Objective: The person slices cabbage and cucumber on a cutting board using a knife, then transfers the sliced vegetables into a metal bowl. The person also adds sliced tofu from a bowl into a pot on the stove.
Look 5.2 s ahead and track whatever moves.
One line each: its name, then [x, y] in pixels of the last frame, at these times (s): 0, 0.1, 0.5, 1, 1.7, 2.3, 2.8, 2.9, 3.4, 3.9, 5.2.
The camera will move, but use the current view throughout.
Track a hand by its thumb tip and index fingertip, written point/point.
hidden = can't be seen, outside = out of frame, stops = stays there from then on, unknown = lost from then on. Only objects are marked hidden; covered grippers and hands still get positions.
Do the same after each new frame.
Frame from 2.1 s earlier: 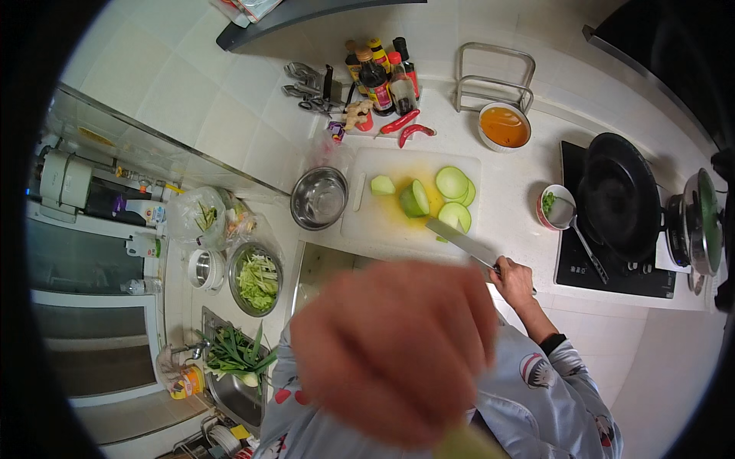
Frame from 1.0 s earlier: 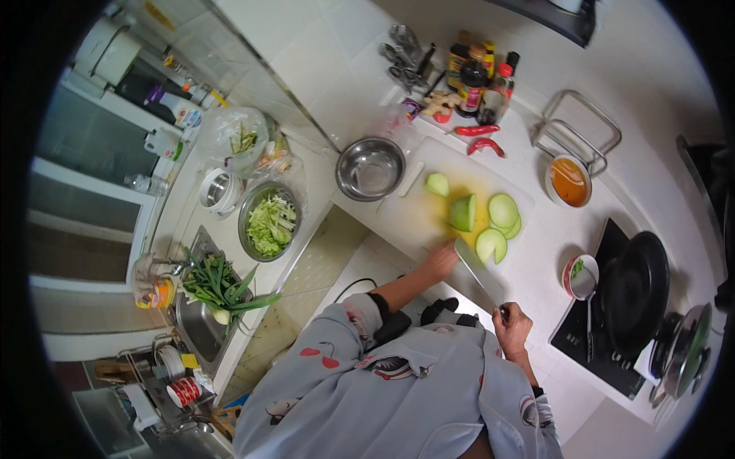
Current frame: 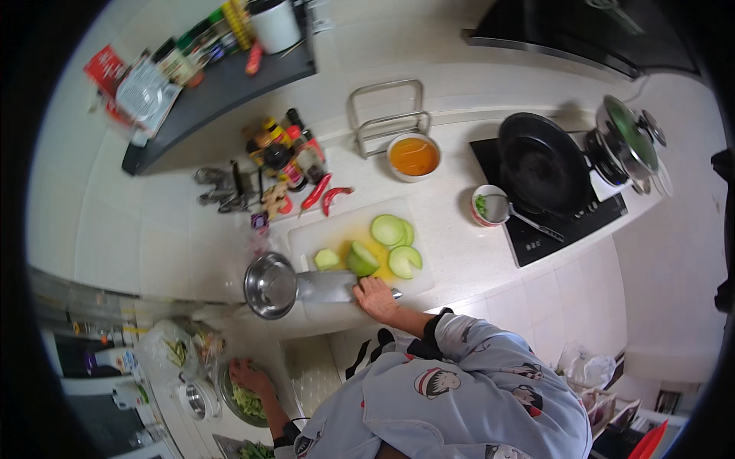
glass pot lid with black knob: [630, 134] [630, 134] [630, 134] [630, 134] [630, 134] [585, 123] [540, 158] [538, 158] [551, 160] [549, 155] [549, 155]
steel noodle bowl: hidden hidden [641, 176] [641, 176] [641, 176] [641, 176] [641, 176] [641, 176] [641, 176] [642, 173] [666, 234]
bunch of flat white noodles: hidden hidden [638, 177] [638, 177] [638, 177] [638, 177] [638, 177] [638, 177] [638, 177] [638, 177] [664, 231]
left hand: [244, 364]/[244, 363] [252, 352]/[254, 350] [402, 305]/[404, 297] [611, 162]/[618, 159] [636, 123]/[631, 113] [589, 106]/[583, 89] [543, 146]/[539, 128] [541, 149]/[538, 132] [554, 162]/[555, 151] [619, 226]/[616, 217] [649, 258]/[644, 255]
right hand: [360, 298]/[362, 291] [374, 298]/[375, 292] [523, 281]/[521, 279] [596, 274]/[591, 270] [632, 264]/[630, 263] [626, 252]/[624, 252] [623, 249]/[620, 247] [624, 249]/[621, 248] [630, 220]/[628, 222] [638, 192]/[635, 194] [665, 221]/[663, 214]

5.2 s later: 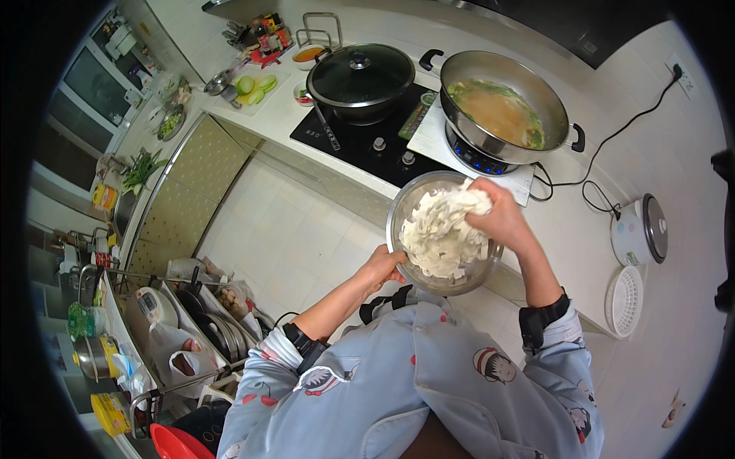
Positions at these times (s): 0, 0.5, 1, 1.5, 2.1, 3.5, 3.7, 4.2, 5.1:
steel noodle bowl: [444, 233] [429, 211] [478, 150] [447, 100] [422, 88] [430, 85] [431, 85] [430, 85] [437, 82]
bunch of flat white noodles: [446, 227] [432, 214] [486, 150] [551, 55] [505, 85] [526, 104] [528, 107] [497, 109] [431, 91]
left hand: [406, 258]/[413, 255] [389, 240]/[396, 237] [426, 181]/[432, 184] [410, 137]/[410, 140] [382, 125]/[387, 131] [387, 120]/[392, 125] [387, 118]/[393, 124] [387, 118]/[393, 124] [397, 110]/[401, 116]
right hand: [465, 219]/[466, 202] [464, 217]/[467, 188] [512, 126]/[512, 110] [568, 26]/[560, 25] [504, 57]/[505, 55] [533, 79]/[531, 74] [530, 85]/[531, 83] [497, 86]/[489, 80] [485, 80]/[489, 78]

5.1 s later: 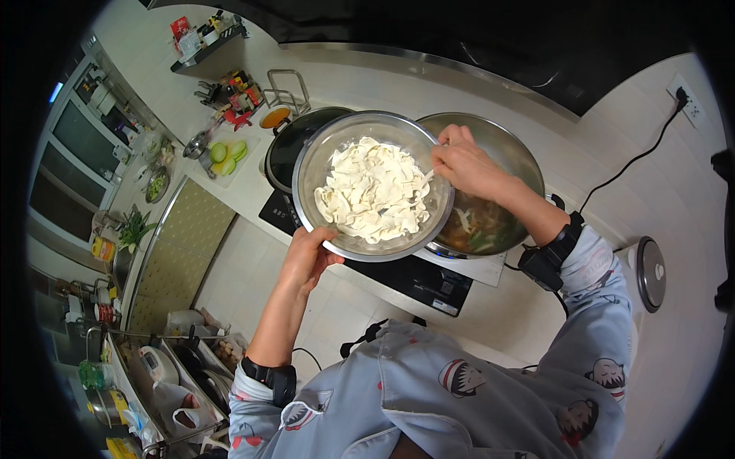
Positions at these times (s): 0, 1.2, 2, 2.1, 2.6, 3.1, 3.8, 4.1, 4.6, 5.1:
steel noodle bowl: [373, 186] [413, 200] [391, 194] [389, 193] [375, 193] [345, 186] [326, 182] [325, 182] [341, 180] [391, 194]
bunch of flat white noodles: [372, 190] [403, 215] [356, 211] [350, 211] [344, 213] [394, 123] [423, 174] [441, 197] [337, 194] [361, 227]
left hand: [332, 227]/[341, 226] [376, 237]/[384, 235] [355, 237]/[365, 229] [352, 235]/[362, 228] [339, 236]/[349, 230] [315, 231]/[322, 226] [292, 233]/[300, 229] [291, 233]/[301, 231] [305, 227]/[315, 224] [350, 235]/[363, 230]
right hand: [434, 168]/[440, 161] [421, 186]/[418, 169] [410, 169]/[399, 150] [406, 163]/[399, 147] [394, 198]/[379, 173] [423, 108]/[418, 92] [426, 161]/[426, 157] [447, 196]/[449, 190] [459, 165]/[454, 155] [388, 211]/[377, 189]

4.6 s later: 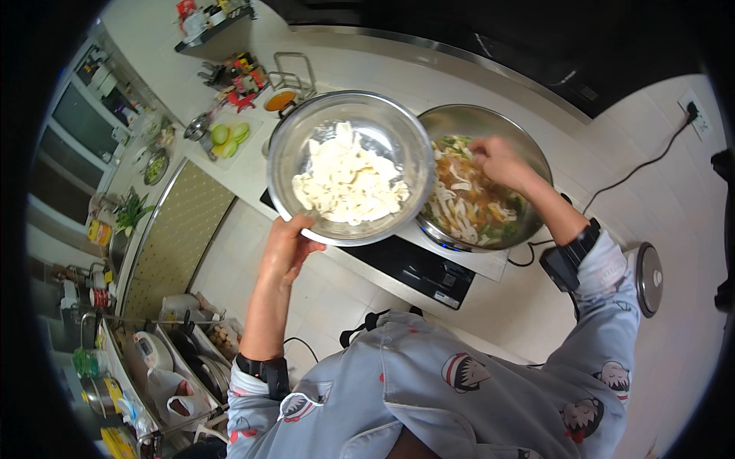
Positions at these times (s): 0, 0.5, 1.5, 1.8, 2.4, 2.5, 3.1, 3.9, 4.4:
steel noodle bowl: [350, 168] [402, 184] [393, 179] [390, 168] [371, 154] [371, 156] [361, 160] [455, 142] [432, 133]
bunch of flat white noodles: [348, 181] [379, 218] [411, 170] [497, 89] [515, 217] [520, 214] [497, 226] stops
left hand: [312, 214]/[321, 211] [359, 224]/[371, 219] [351, 220]/[358, 214] [347, 209]/[354, 206] [328, 198]/[336, 200] [327, 199]/[335, 200] [321, 207]/[328, 207] [413, 173]/[422, 174] [395, 167]/[400, 168]
right hand: [470, 158]/[465, 148] [398, 201]/[387, 178] [420, 172]/[407, 145] [490, 93]/[481, 73] [512, 226]/[505, 208] [518, 212]/[511, 199] [506, 135]/[502, 133] [437, 168]/[434, 149] [465, 130]/[468, 114]

